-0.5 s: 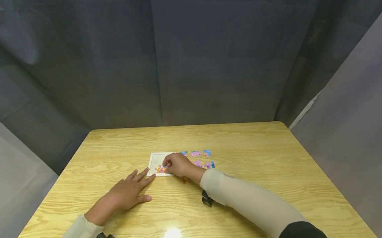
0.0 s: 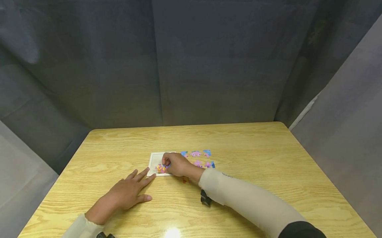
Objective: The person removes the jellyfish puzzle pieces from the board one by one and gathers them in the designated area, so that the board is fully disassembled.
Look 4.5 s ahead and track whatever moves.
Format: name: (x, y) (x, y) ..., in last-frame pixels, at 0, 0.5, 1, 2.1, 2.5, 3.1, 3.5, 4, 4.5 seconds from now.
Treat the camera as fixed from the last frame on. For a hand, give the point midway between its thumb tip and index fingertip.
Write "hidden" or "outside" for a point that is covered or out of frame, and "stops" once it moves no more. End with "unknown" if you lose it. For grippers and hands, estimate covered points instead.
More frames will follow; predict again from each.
pink and yellow puzzle piece: (161, 169) (161, 168) (176, 171) (199, 178) hidden hidden hidden hidden hidden
blue, yellow and red corner puzzle piece: (168, 168) (168, 168) (168, 168) (168, 168) (168, 168) (168, 168) (169, 168) (173, 169) (201, 175)
right hand: (171, 168) (170, 167) (185, 168) (207, 175) (194, 170) (175, 167) (175, 168) (178, 166) (204, 169)

